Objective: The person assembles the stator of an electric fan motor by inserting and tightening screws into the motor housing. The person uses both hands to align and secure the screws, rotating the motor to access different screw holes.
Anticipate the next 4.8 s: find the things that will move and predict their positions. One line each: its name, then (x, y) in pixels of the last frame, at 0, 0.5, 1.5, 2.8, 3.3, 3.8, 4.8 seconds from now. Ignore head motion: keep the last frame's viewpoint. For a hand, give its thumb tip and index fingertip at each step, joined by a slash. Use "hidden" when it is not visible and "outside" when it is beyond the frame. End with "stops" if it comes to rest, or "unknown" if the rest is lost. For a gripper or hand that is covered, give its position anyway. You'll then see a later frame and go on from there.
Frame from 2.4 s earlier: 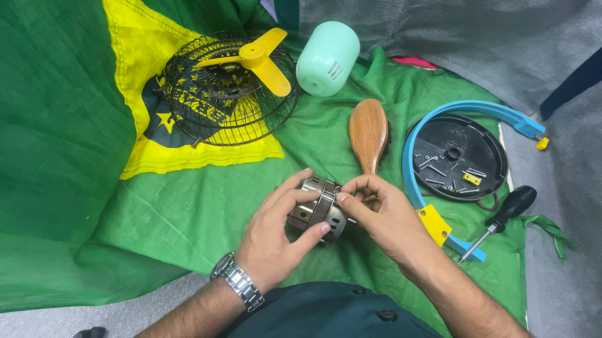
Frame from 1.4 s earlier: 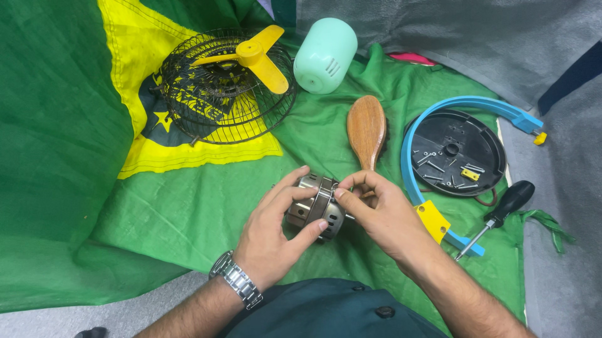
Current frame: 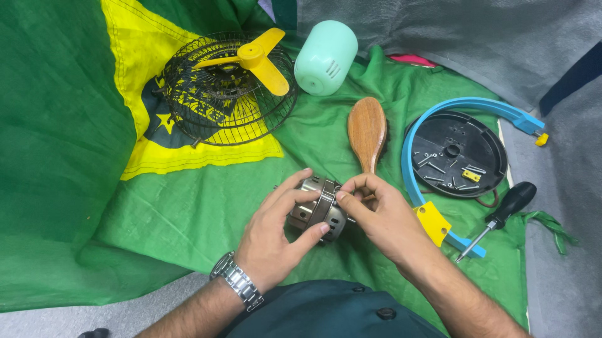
small silver screw: (333, 194) (332, 195) (330, 193) (327, 196) (324, 196) stops
left hand: (322, 229)/(314, 197) (322, 229)/(313, 196) (321, 227)/(311, 193) (323, 228)/(313, 193) (310, 196)/(308, 191) (304, 199)/(303, 192) (313, 204)/(310, 198)
right hand: (338, 197)/(340, 197) (338, 198)/(339, 197) (340, 198)/(342, 195) (335, 204)/(341, 194) (332, 205)/(339, 197) (327, 207)/(337, 196) (331, 198)/(335, 191)

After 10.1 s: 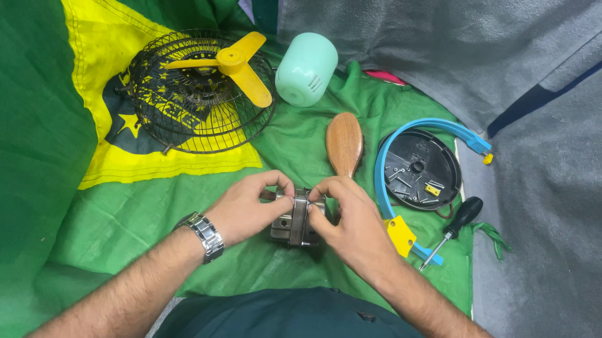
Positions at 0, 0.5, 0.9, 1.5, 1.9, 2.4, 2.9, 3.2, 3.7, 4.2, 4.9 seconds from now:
small silver screw: (301, 200) (306, 208) (314, 208) (304, 202) (305, 199) (299, 211) (303, 201) (303, 199) hidden hidden hidden
left hand: (292, 203)/(290, 198) (300, 211)/(292, 205) (305, 215)/(296, 209) (290, 200)/(291, 195) (294, 197)/(292, 189) (292, 220)/(282, 210) (291, 200)/(290, 194) (294, 203)/(293, 190) (301, 226)/(299, 190) (303, 225)/(293, 187) (303, 220)/(292, 188)
right hand: (313, 212)/(317, 198) (315, 217)/(323, 208) (325, 216)/(327, 207) (316, 214)/(321, 205) (315, 209)/(323, 201) (308, 223)/(314, 210) (314, 205)/(319, 202) (315, 205)/(319, 199) (317, 207)/(323, 199) (313, 222)/(316, 198) (319, 215)/(315, 194)

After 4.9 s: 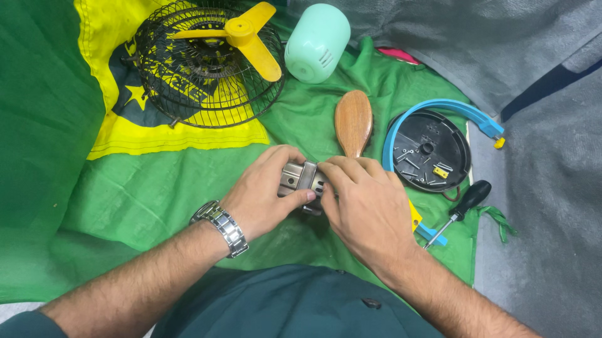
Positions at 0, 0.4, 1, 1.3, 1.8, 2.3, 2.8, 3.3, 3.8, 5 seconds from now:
metal fan motor: (303, 184) (300, 184) (307, 195) (305, 195) (307, 196) (307, 191) (316, 199) (315, 199) (313, 199) (300, 203)
left hand: (310, 194)/(300, 161) (309, 194)/(298, 161) (313, 212)/(302, 170) (315, 208)/(302, 168) (315, 212)/(302, 169) (316, 215)/(301, 173) (310, 177)/(311, 170) (321, 190)/(306, 183) (318, 190)/(309, 180) (284, 226)/(290, 170)
right hand: (327, 188)/(324, 167) (322, 193)/(322, 167) (325, 179)/(327, 167) (326, 179)/(330, 169) (329, 183)/(333, 169) (328, 186)/(328, 173) (334, 187)/(340, 179) (333, 193)/(341, 183) (328, 197)/(340, 187) (313, 237)/(321, 183)

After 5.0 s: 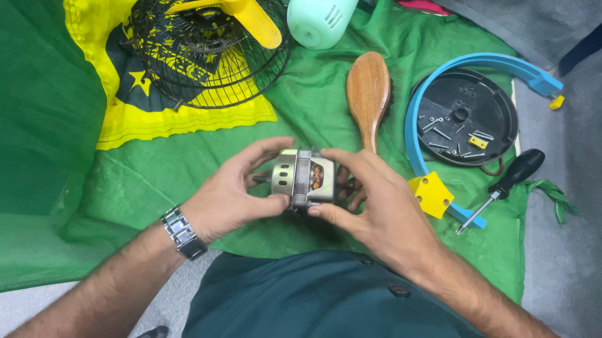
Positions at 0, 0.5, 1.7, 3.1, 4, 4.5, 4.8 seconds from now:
metal fan motor: (303, 177) (313, 161) (306, 157) (325, 156) stops
small silver screw: hidden hidden (432, 128) (342, 135) (333, 136) (330, 137) (327, 138)
left hand: (286, 203)/(292, 142) (307, 191)/(308, 123) (298, 190)/(301, 117) (313, 175)/(306, 135) (308, 151)/(306, 135) (309, 150)/(305, 138) (308, 143)/(303, 138)
right hand: (316, 214)/(324, 155) (334, 189)/(324, 133) (436, 129)/(441, 124) (349, 135)/(353, 139) (344, 134)/(348, 132) (341, 136)/(341, 140) (342, 140)/(342, 142)

